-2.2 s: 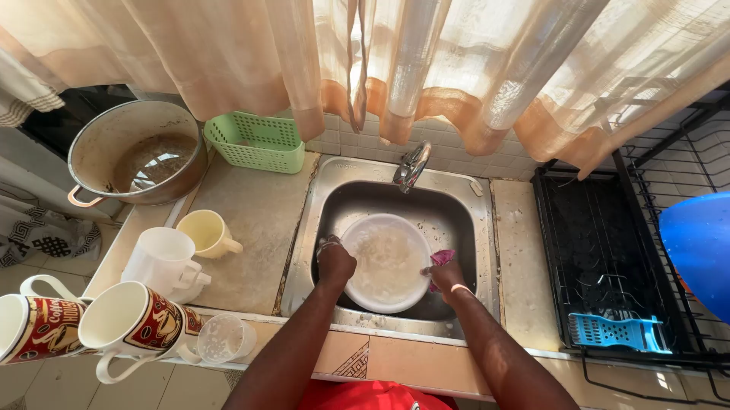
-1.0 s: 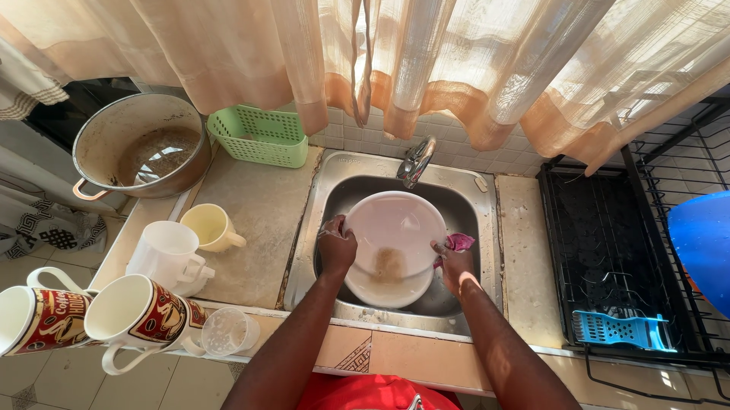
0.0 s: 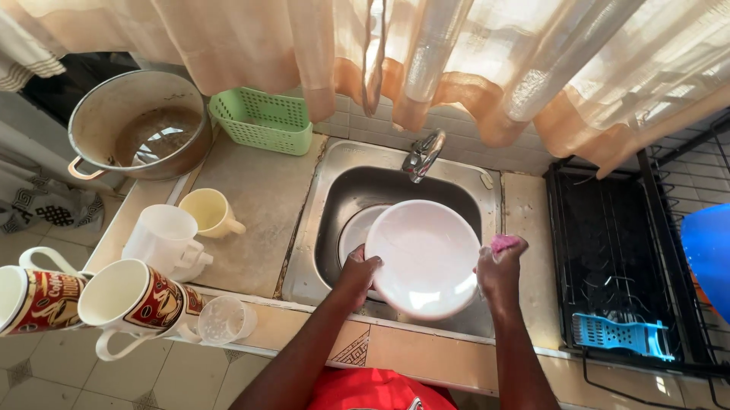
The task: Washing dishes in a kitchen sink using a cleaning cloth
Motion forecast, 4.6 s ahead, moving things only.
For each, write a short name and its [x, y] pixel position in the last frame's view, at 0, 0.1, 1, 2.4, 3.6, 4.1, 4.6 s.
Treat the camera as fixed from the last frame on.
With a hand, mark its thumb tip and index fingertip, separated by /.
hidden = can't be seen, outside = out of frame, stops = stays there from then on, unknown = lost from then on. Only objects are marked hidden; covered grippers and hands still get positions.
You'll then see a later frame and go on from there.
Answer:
white plate: [423, 259] [422, 253] [416, 246] [427, 266] [434, 270] [436, 274] [418, 257]
pink cleaning cloth: [504, 244] [511, 237] [398, 278] [437, 230] [392, 247] [392, 267] [423, 291]
left hand: [381, 262]/[378, 250] [383, 263]/[379, 249] [394, 259]/[376, 246] [391, 284]/[386, 259] [386, 290]/[387, 267] [387, 294]/[396, 260] [381, 279]/[379, 256]
right hand: [486, 252]/[507, 239] [499, 239]/[513, 230] [399, 291]/[396, 281] [439, 241]/[432, 232] [403, 253]/[386, 257] [389, 280]/[382, 273] [422, 302]/[419, 292]

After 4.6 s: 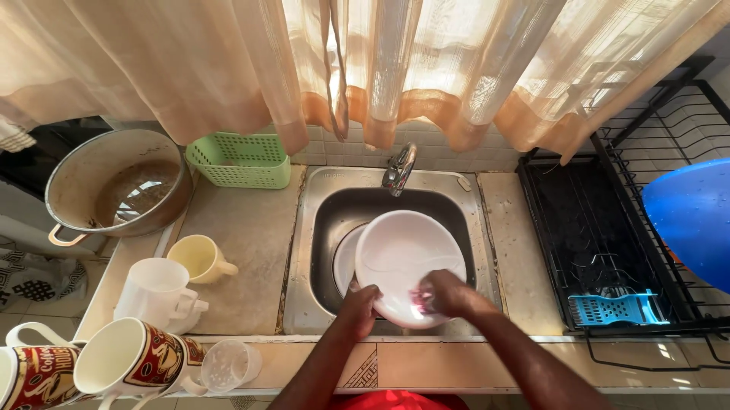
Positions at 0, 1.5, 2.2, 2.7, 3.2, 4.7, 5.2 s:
pink cleaning cloth: [421, 300] [435, 250] [383, 228] [415, 290] [381, 262] [364, 259] [400, 302]
left hand: [378, 296]/[373, 274] [376, 293]/[369, 262] [374, 266]/[372, 268] [383, 285]/[365, 265] [378, 297]/[375, 275] [383, 305]/[377, 291] [372, 280]/[374, 274]
right hand: [421, 311]/[417, 301] [440, 264]/[436, 257] [401, 257]/[375, 234] [422, 299]/[409, 285] [392, 261]/[377, 268] [368, 260]/[360, 269] [403, 306]/[398, 312]

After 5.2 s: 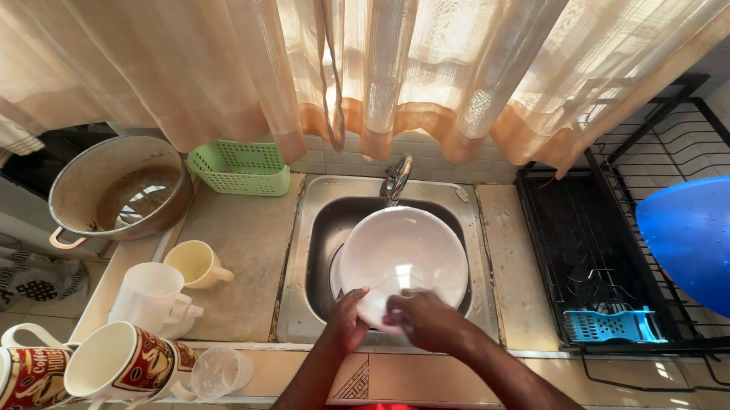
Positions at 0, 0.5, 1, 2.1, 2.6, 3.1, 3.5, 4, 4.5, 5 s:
white plate: [404, 269] [403, 272] [415, 276] [405, 271] [404, 270] [390, 270] [398, 277] [388, 280] [385, 280] [375, 274]
pink cleaning cloth: [394, 313] [451, 245] [466, 244] [403, 300] [371, 265] [374, 238] [359, 263] [362, 246] [388, 224] [425, 252]
left hand: [368, 290]/[370, 284] [369, 305]/[363, 298] [369, 279]/[368, 274] [361, 273]/[364, 257] [364, 267]/[382, 266] [367, 276]/[357, 260] [358, 277]/[354, 262] [349, 279]/[343, 266] [355, 279]/[349, 264] [330, 268]/[347, 257]
right hand: [396, 318]/[391, 323] [453, 254]/[456, 248] [466, 248]/[461, 247] [403, 310]/[408, 306] [365, 295]/[363, 264] [373, 268]/[375, 227] [363, 278]/[361, 265] [365, 258]/[357, 248] [389, 237]/[379, 231] [428, 273]/[427, 244]

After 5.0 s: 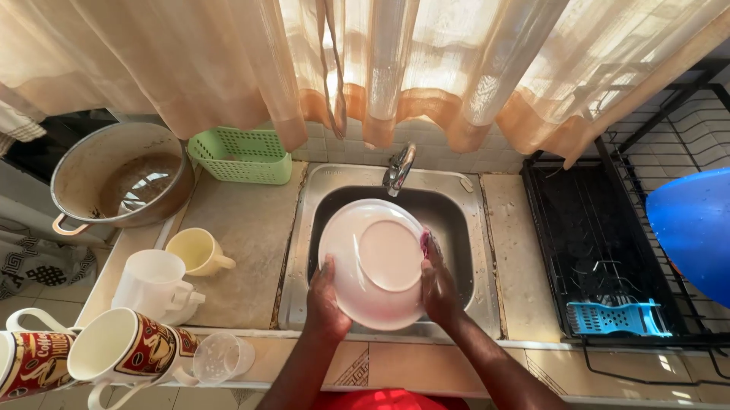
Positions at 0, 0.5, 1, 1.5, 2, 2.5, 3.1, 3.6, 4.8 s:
white plate: [375, 264] [382, 257] [397, 283] [394, 277] [386, 266] [392, 273] [396, 275] [395, 284] [392, 269]
pink cleaning cloth: [425, 243] [361, 276] [378, 228] [389, 225] [405, 261] [376, 268] [395, 232] [361, 263] [373, 259]
left hand: [330, 257]/[347, 246] [347, 258]/[369, 265] [356, 273]/[360, 264] [349, 264]/[376, 261] [334, 263]/[358, 250] [335, 267]/[365, 261] [348, 271]/[367, 264] [368, 316]/[349, 269] [353, 263]/[383, 258]
right hand: [428, 263]/[428, 234] [361, 304]/[356, 267] [385, 238]/[376, 215] [378, 265]/[385, 223] [388, 313]/[404, 261] [362, 334]/[370, 271] [366, 296]/[384, 238] [374, 298]/[361, 270] [360, 309]/[354, 272]

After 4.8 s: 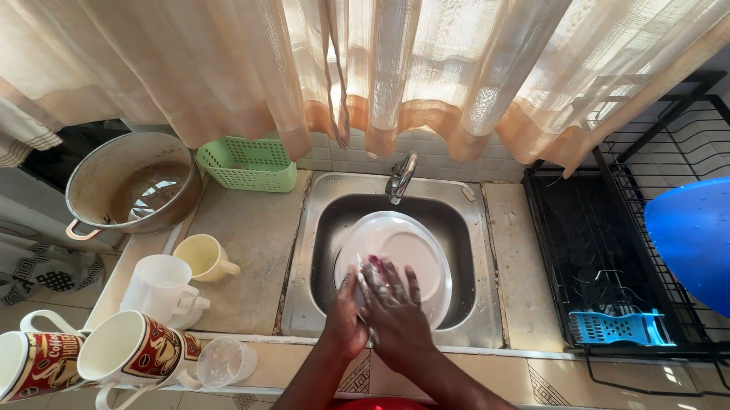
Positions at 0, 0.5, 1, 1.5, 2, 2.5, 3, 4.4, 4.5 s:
white plate: [394, 273] [399, 286] [395, 273] [412, 290] [419, 299] [405, 282] [403, 280] [410, 290] [411, 292]
pink cleaning cloth: [374, 263] [381, 226] [450, 251] [471, 259] [473, 235] [432, 276] [396, 276] [377, 250] [381, 244]
left hand: [355, 267]/[385, 262] [374, 325]/[355, 275] [342, 269]/[348, 287] [338, 272]/[357, 263] [366, 314]/[394, 294] [368, 312]/[368, 302] [370, 314]/[368, 288] [381, 324]/[379, 303] [379, 323]/[377, 306]
right hand: [362, 313]/[355, 276] [379, 249]/[372, 222] [453, 243]/[441, 240] [494, 255]/[480, 253] [479, 249]/[485, 226] [423, 266]/[418, 240] [395, 289]/[386, 275] [364, 284]/[370, 291] [376, 260]/[380, 268]

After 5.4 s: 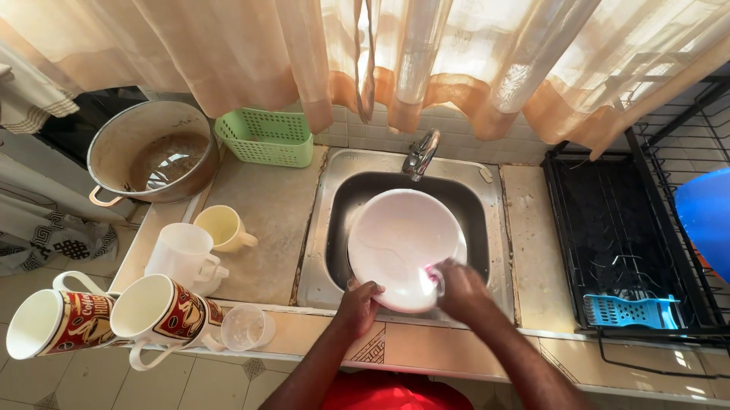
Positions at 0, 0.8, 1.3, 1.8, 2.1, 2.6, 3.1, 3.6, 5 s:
white plate: [407, 251] [429, 272] [423, 267] [432, 274] [424, 264] [434, 276] [427, 269] [428, 271] [382, 241]
pink cleaning cloth: [433, 274] [410, 230] [417, 301] [395, 245] [421, 297] [392, 266] [459, 270] [476, 248] hidden
left hand: [381, 288]/[369, 276] [391, 275]/[392, 258] [381, 271]/[382, 257] [387, 274]/[392, 263] [379, 269]/[373, 255] [385, 268]/[394, 254] [383, 269]/[383, 254] [383, 270]/[379, 255] [341, 264]/[328, 253]
right hand: [446, 294]/[432, 268] [415, 233]/[417, 216] [419, 316]/[412, 310] [404, 253]/[389, 246] [439, 316]/[428, 311] [395, 270]/[382, 268] [474, 282]/[455, 281] [486, 235]/[485, 234] [401, 254]/[374, 246]

